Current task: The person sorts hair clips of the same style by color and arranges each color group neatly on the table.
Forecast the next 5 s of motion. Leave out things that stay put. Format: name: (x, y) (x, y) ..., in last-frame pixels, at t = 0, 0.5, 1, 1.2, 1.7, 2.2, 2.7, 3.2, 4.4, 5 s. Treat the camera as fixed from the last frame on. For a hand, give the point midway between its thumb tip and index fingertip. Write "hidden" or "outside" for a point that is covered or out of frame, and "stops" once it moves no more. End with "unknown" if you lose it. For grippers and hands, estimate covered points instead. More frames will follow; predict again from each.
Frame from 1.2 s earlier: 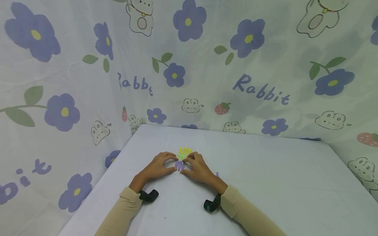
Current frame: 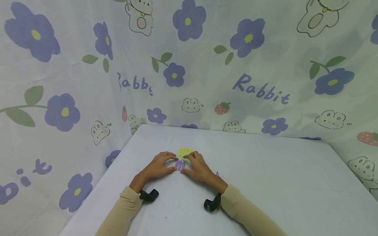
purple hair clip: (217, 175) (217, 175) (217, 175) (217, 175) (218, 179) (217, 180) (217, 179) (218, 170) (213, 172) (210, 172)
right hand: (178, 166) (187, 161) (209, 168) (214, 173) (216, 183) (217, 183) (216, 182) (214, 175) (208, 176) (205, 175)

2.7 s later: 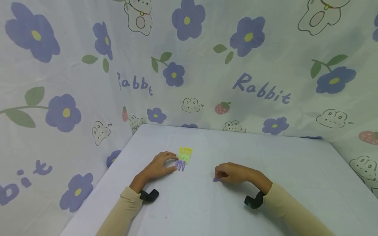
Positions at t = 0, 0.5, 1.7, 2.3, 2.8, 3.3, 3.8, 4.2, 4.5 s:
purple hair clip: (217, 179) (218, 171) (213, 173) (210, 172) (206, 171) (202, 170) (198, 167) (192, 166) (188, 166)
right hand: (217, 182) (214, 175) (209, 176) (205, 175) (202, 174) (197, 172) (193, 169) (186, 168) (183, 167)

